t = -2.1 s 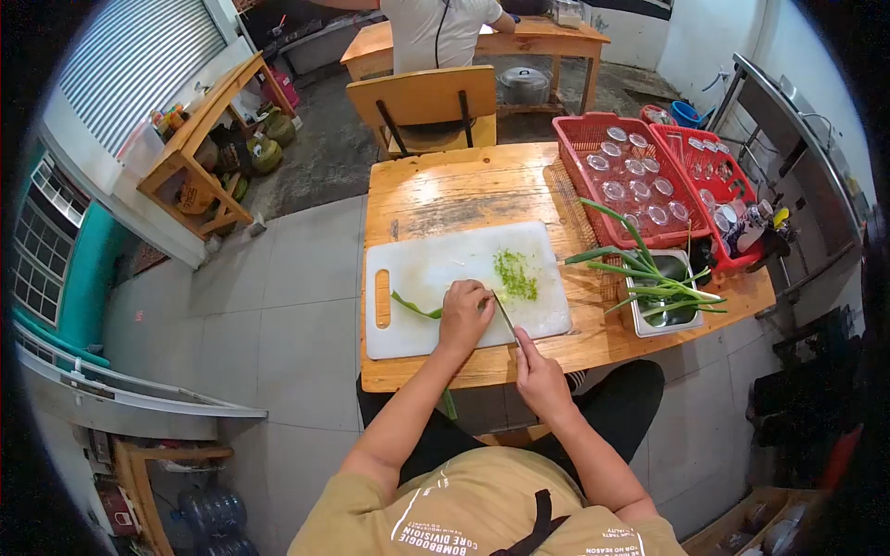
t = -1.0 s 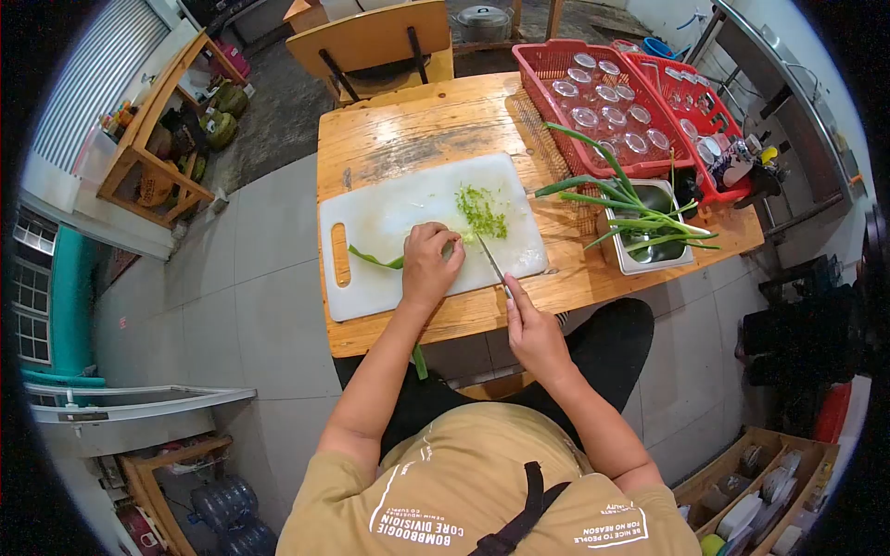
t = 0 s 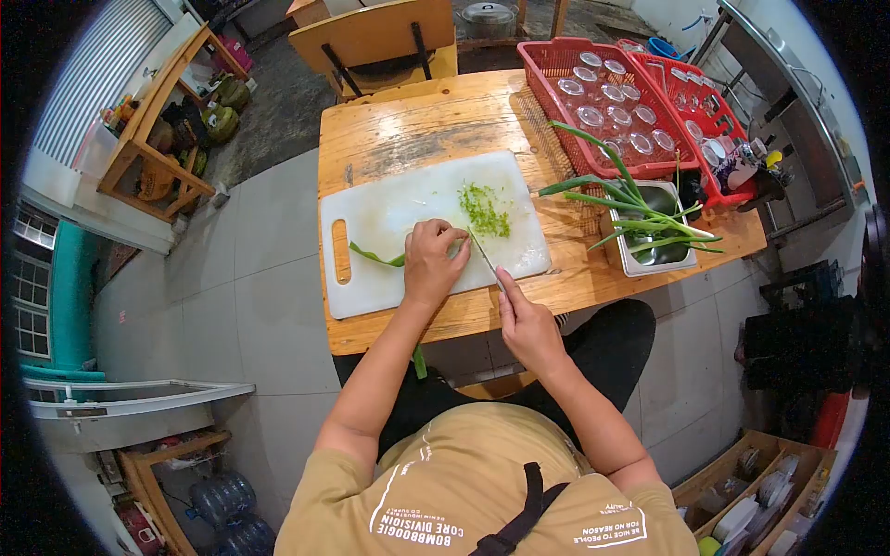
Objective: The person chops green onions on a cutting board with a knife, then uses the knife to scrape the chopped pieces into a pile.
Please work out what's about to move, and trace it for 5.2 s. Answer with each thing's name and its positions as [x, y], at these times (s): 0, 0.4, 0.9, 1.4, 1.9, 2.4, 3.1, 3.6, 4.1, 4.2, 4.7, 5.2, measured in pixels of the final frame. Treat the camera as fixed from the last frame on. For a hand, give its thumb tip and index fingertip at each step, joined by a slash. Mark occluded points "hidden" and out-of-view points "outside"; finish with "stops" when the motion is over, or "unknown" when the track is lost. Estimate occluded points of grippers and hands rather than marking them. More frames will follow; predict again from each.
kitchen knife: [492, 268] [490, 267] [489, 268] [487, 264] [494, 269] [484, 262] [494, 278] [485, 270] [484, 266] [485, 265] [478, 269] [476, 261]
left hand: [466, 240]/[462, 233] [466, 240]/[463, 233] [464, 238]/[463, 235] [465, 238]/[463, 234] [464, 239]/[460, 235] [464, 237]/[461, 233] [462, 238]/[458, 235] [461, 238]/[457, 235] [455, 238]/[451, 224] [454, 240]/[450, 225] [446, 249]/[443, 232] [447, 247]/[444, 232]
right hand: [500, 296]/[499, 265] [498, 295]/[497, 264] [495, 294]/[494, 261] [496, 293]/[494, 260] [501, 297]/[501, 264] [492, 288]/[489, 255] [504, 306]/[503, 275] [492, 295]/[491, 263] [491, 291]/[492, 261] [492, 288]/[493, 257] [484, 294]/[483, 262] [482, 287]/[481, 252]

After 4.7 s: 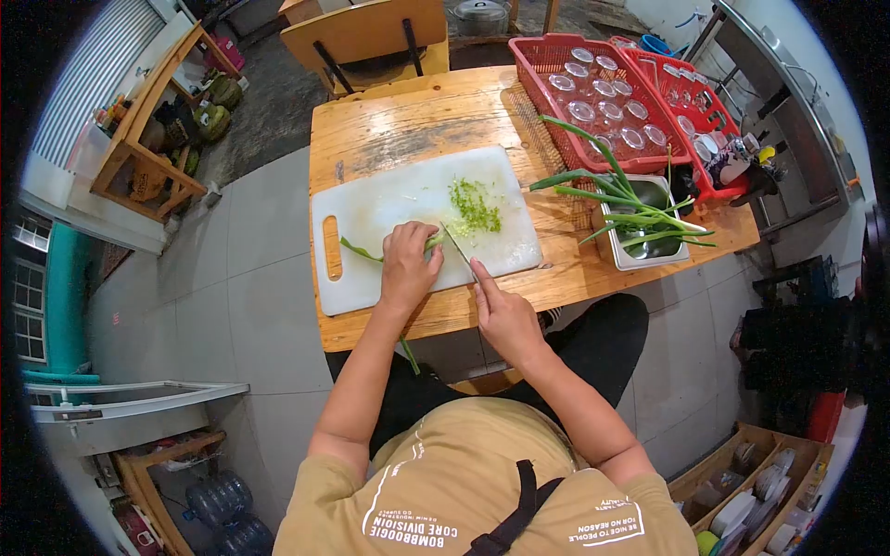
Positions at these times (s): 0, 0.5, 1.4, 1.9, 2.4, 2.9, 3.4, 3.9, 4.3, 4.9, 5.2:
kitchen knife: [469, 264] [466, 256] [484, 259] [462, 262] [446, 269] [418, 233] [457, 262] [482, 259] [490, 263] [483, 264] [489, 247]
green onion stalk: [388, 260] [389, 259] [384, 259] [380, 269] [373, 273] [368, 268] [379, 256] [387, 247] [389, 246] [388, 248] [397, 245]
left hand: [437, 245]/[434, 227] [438, 243]/[434, 227] [432, 243]/[433, 226] [418, 241]/[419, 213] [403, 236]/[400, 207] [392, 235]/[386, 205] [414, 229]/[416, 201] [432, 233]/[433, 208] [428, 243]/[423, 221] [444, 232]/[438, 223] [461, 255]/[480, 231]
right hand: [475, 289]/[474, 257] [473, 282]/[472, 247] [492, 289]/[489, 255] [474, 287]/[470, 257] [459, 294]/[455, 264] [425, 252]/[423, 225] [470, 285]/[467, 255] [493, 282]/[491, 256] [500, 288]/[497, 260] [495, 285]/[492, 266] [503, 262]/[493, 244]

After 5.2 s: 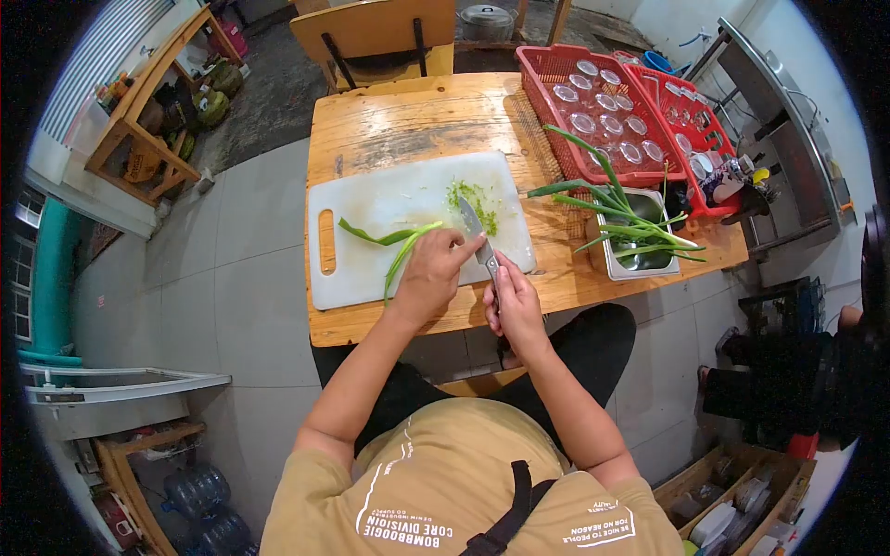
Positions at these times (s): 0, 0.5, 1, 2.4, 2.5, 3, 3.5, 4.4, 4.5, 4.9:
kitchen knife: [485, 250] [494, 256] [493, 262] [497, 270] [498, 269] [497, 270] [488, 274] [474, 276] stops
green onion stalk: [400, 242] [400, 242] [400, 242] [400, 242] [391, 243] [393, 245] [403, 256] [417, 258] stops
left hand: [457, 257]/[478, 234] [441, 231]/[456, 209] [450, 236]/[463, 224] [442, 224]/[447, 213] [434, 216]/[437, 203] [438, 235]/[437, 224] [450, 241]/[447, 234] stops
right hand: [498, 265]/[489, 247] [508, 267]/[496, 252] [498, 283]/[501, 255] [507, 291]/[512, 269] [509, 291]/[512, 271] [507, 294]/[508, 286] [491, 306]/[502, 269] [473, 319]/[484, 276] stops

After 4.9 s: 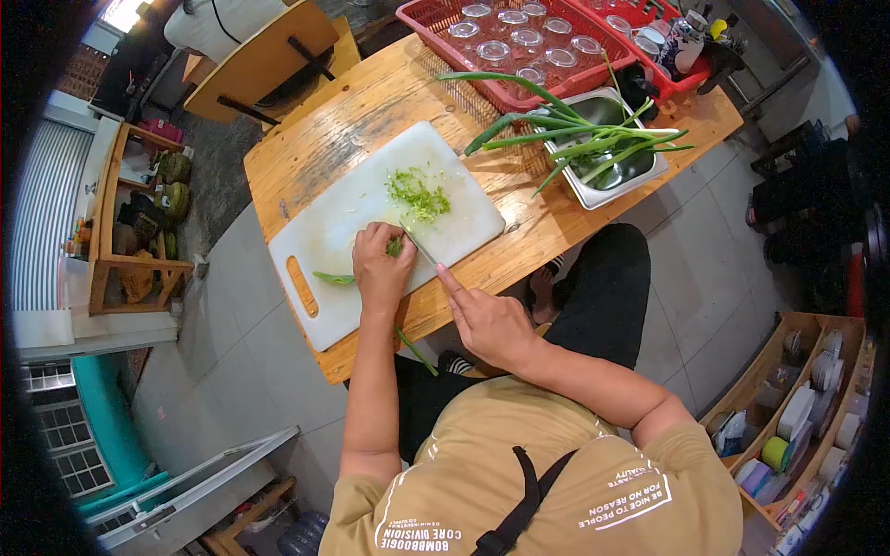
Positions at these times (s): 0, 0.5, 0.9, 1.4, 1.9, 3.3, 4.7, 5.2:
right hand: [450, 304]/[442, 260] [453, 299]/[441, 257] [452, 301]/[442, 257] [455, 304]/[444, 259] [452, 284]/[442, 249] [465, 291]/[454, 252] [451, 285]/[439, 246] [453, 283]/[442, 246]

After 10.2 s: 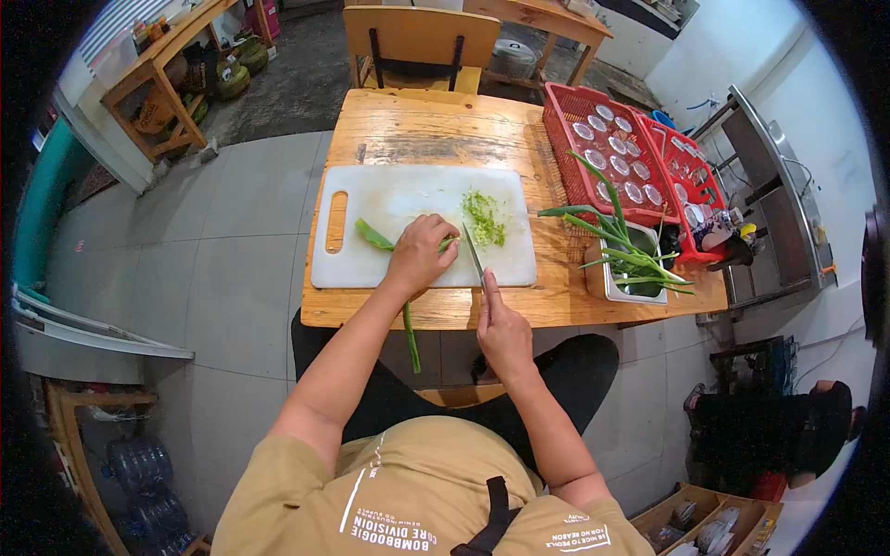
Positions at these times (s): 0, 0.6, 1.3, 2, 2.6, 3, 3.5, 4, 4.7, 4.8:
kitchen knife: [480, 270] [481, 266] [495, 270] stops
right hand: [482, 298]/[488, 265] [480, 293]/[489, 260] [494, 293]/[501, 264] [498, 296]/[501, 265] [505, 294]/[508, 260] [494, 293]/[498, 258] [493, 293]/[496, 259] [489, 295]/[493, 262] [495, 292]/[497, 261] [498, 293]/[499, 262]

